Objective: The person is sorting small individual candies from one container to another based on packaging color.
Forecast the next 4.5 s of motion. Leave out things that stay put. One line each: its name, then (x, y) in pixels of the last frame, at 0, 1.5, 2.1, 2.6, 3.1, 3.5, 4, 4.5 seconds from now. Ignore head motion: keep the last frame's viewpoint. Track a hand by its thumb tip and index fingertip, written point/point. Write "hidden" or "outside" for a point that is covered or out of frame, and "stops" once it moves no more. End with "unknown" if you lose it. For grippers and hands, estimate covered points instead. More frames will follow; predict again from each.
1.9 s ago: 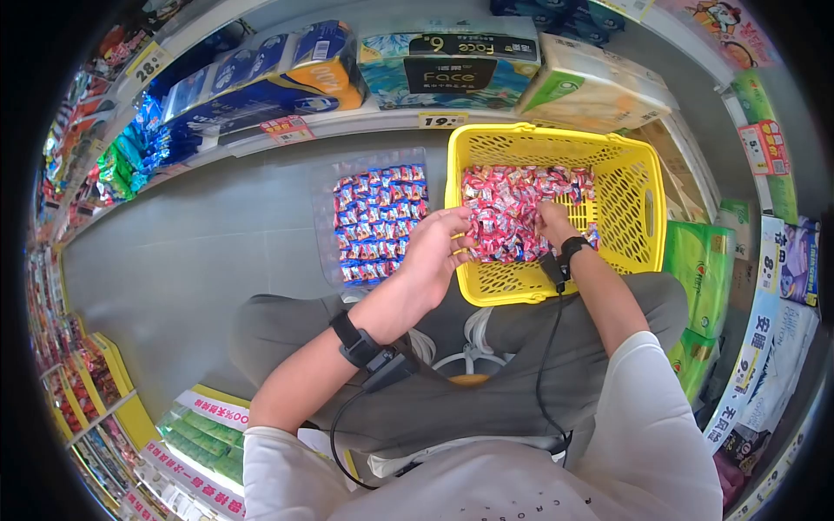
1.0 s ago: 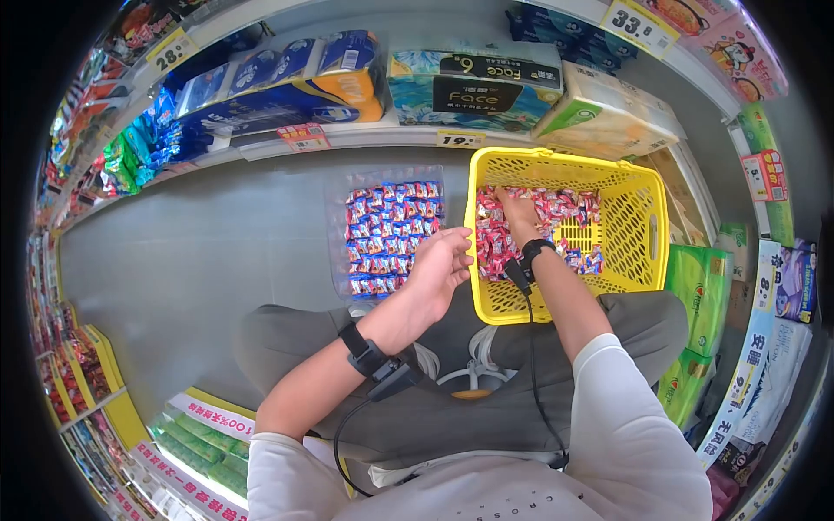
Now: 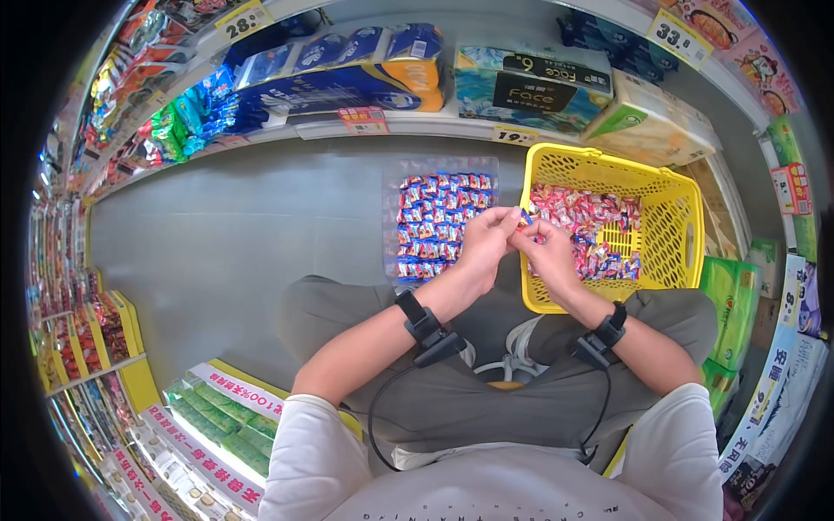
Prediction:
blue-wrapped candy: (525, 218) (436, 196) (420, 210) hidden hidden hidden hidden hidden
blue-wrapped candy: hidden (533, 238) (530, 241) (512, 226) (507, 222) (483, 202) (415, 191) hidden
left hand: (517, 208)/(522, 211) (435, 196)/(432, 194) (427, 212)/(419, 212) (499, 208)/(499, 210) (498, 209)/(497, 211) (483, 211)/(482, 207) (417, 196)/(413, 194) (421, 199)/(419, 199)
right hand: (515, 230)/(519, 236) (526, 221)/(528, 219) (526, 224)/(525, 220) (523, 225)/(518, 216) (513, 232)/(513, 225) (526, 227)/(522, 218) (530, 233)/(525, 229) (536, 232)/(533, 230)

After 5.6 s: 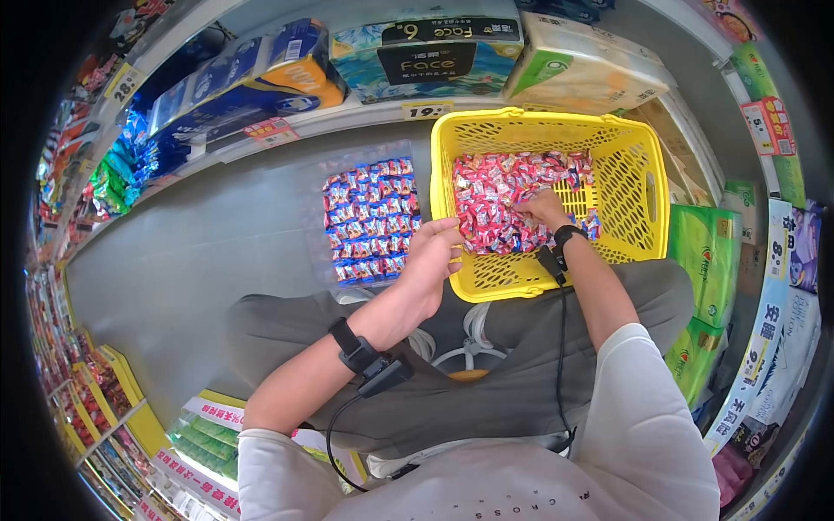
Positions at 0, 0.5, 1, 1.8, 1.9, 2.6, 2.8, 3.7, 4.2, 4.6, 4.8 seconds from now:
blue-wrapped candy: hidden hidden (422, 216) (434, 204) (423, 217) (437, 215) (424, 211) (431, 207) (429, 194) hidden hidden
left hand: (461, 235)/(455, 220) (441, 207)/(440, 193) (409, 207)/(412, 205) (418, 200)/(431, 202) (410, 198)/(423, 202) (424, 205)/(427, 209) (412, 200)/(417, 204) (415, 213)/(420, 215) (395, 206)/(401, 207) (386, 224)/(385, 219) (389, 226)/(385, 218)
right hand: (515, 205)/(529, 209) (502, 178)/(496, 187) (439, 206)/(427, 205) (431, 211)/(437, 220) (432, 215)/(436, 221) (446, 202)/(446, 217) (443, 208)/(444, 221) (432, 216)/(430, 225) (429, 226)/(429, 227) (438, 222)/(448, 228) (438, 222)/(452, 229)

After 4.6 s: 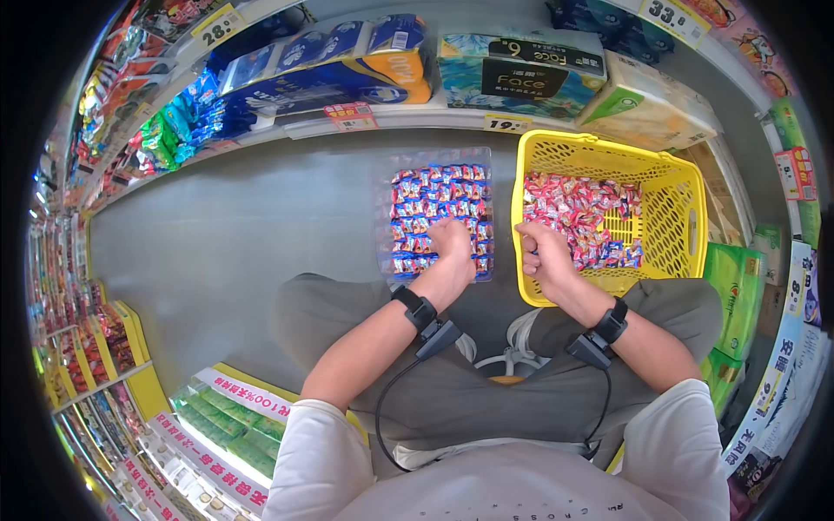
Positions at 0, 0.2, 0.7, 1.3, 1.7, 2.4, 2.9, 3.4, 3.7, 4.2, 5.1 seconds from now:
blue-wrapped candy: hidden hidden hidden hidden hidden hidden (511, 198) (506, 204) (515, 207) (422, 206) hidden
left hand: (461, 222)/(459, 218) (462, 225)/(457, 217) (456, 207)/(436, 214) (447, 211)/(443, 212) (418, 213)/(418, 214) (442, 190)/(449, 191) (495, 197)/(497, 197) (492, 196)/(496, 200) (506, 211)/(510, 215) (415, 200)/(420, 198) (460, 188)/(465, 193)
right hand: (521, 225)/(529, 232) (522, 224)/(533, 233) (520, 227)/(533, 237) (520, 226)/(531, 236) (519, 227)/(528, 235) (500, 221)/(497, 220) (513, 212)/(513, 216) (520, 199)/(518, 205) (528, 189)/(525, 194) (519, 213)/(522, 218) (521, 219)/(506, 205)

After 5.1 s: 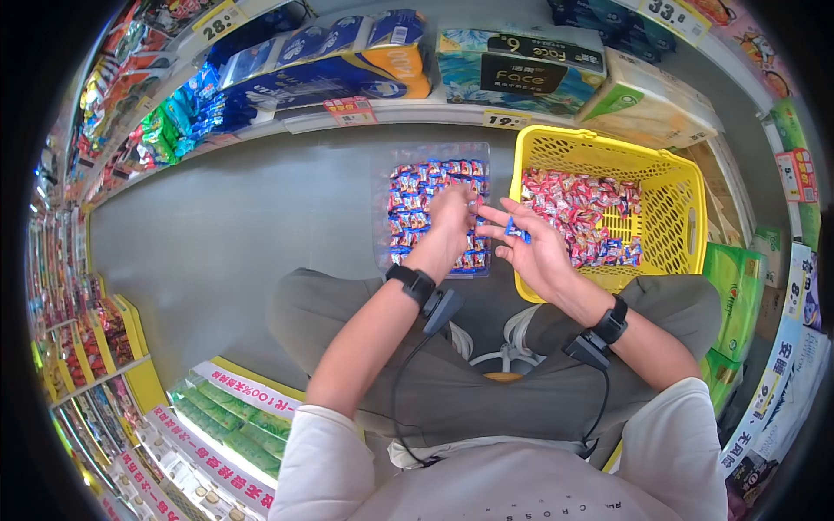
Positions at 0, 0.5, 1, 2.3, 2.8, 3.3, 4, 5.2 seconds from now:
blue-wrapped candy: (517, 232) (512, 223) (507, 214) (517, 211) (449, 190) (423, 189) hidden hidden
left hand: (458, 182)/(462, 188) (514, 203)/(521, 200) (506, 202)/(515, 199) (508, 215)/(511, 218) (449, 193)/(451, 193) (428, 189)/(424, 193) (509, 206)/(507, 211) (548, 209)/(551, 205)
right hand: (517, 213)/(503, 199) (523, 206)/(524, 175) (503, 229)/(511, 181) (520, 204)/(518, 203) (526, 214)/(524, 208) (524, 220)/(521, 216) (543, 213)/(541, 212) (599, 236)/(606, 234)

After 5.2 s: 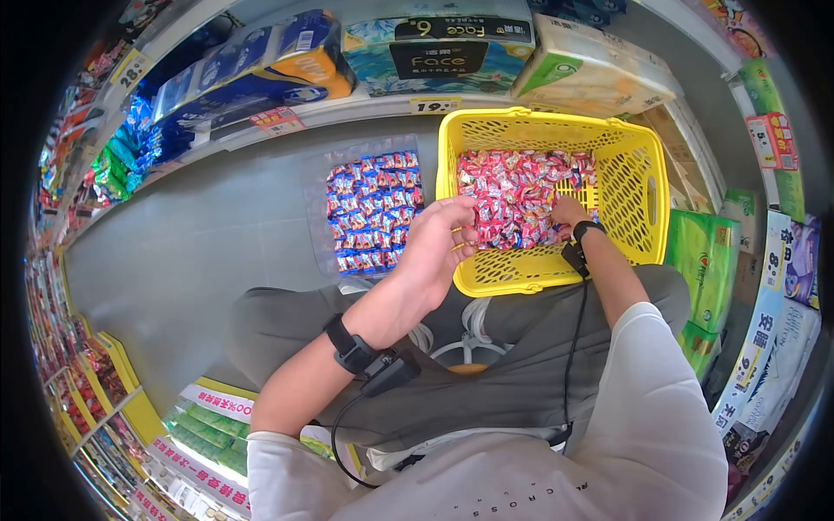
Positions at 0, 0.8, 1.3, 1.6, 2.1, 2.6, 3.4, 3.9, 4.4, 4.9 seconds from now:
blue-wrapped candy: hidden (437, 199) (431, 194) (432, 192) (431, 192) (436, 197) (365, 193) hidden hidden hidden
blue-wrapped candy: hidden (468, 188) (471, 210) (458, 218) (460, 224) (464, 224) (470, 225) (472, 227) (459, 222) (448, 205)
left hand: (467, 207)/(472, 201) (442, 202)/(440, 192) (427, 192)/(422, 183) (428, 190)/(428, 173) (415, 190)/(423, 181) (417, 195)/(424, 193) (360, 193)/(362, 192) (355, 197)/(354, 194) (413, 190)/(416, 195) (436, 204)/(447, 196)
right hand: (552, 212)/(560, 210) (453, 179)/(450, 179) (462, 191)/(463, 206) (447, 184)/(444, 206) (449, 189)/(440, 191) (450, 185)/(448, 193) (456, 198)/(452, 196) (461, 201)/(457, 201) (462, 206)/(454, 191) (460, 188)/(446, 191)

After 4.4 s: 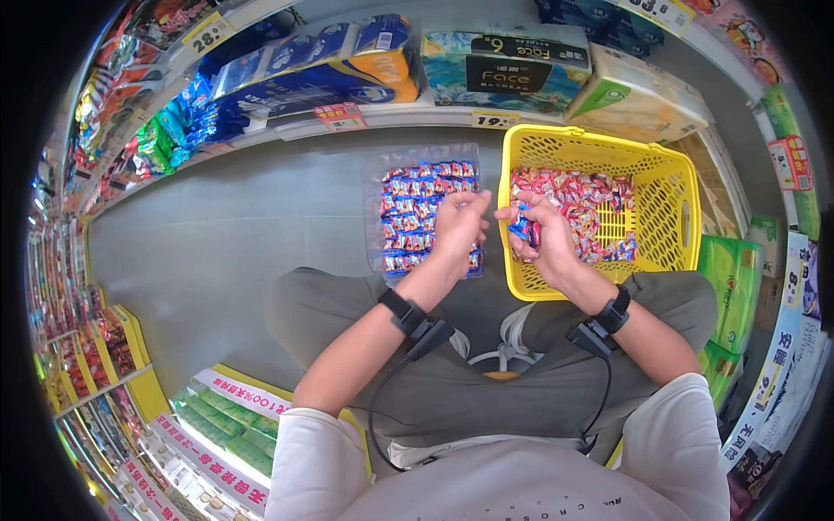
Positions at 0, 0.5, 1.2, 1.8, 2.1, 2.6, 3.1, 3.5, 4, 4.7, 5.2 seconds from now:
blue-wrapped candy: (521, 224) (513, 207) (522, 212) (494, 221) (507, 202) (450, 207) hidden hidden hidden hidden hidden
blue-wrapped candy: hidden hidden hidden hidden hidden hidden hidden (504, 226) (500, 207) (508, 214) (449, 206)
left hand: (480, 191)/(480, 197) (502, 205)/(511, 200) (511, 203)/(515, 207) (483, 190)/(483, 191) (501, 213)/(503, 216) (452, 210)/(453, 212) (437, 213)/(440, 215) (450, 212)/(454, 217) (501, 210)/(504, 213) (500, 218)/(503, 222) (447, 206)/(452, 207)
right hand: (526, 209)/(517, 195) (526, 191)/(512, 194) (530, 186)/(530, 205) (499, 221)/(495, 225) (512, 206)/(509, 207) (514, 215)/(510, 209) (514, 212)/(510, 209) (507, 215)/(508, 196) (514, 204)/(517, 202) (514, 206)/(508, 211) (519, 218)/(514, 212)

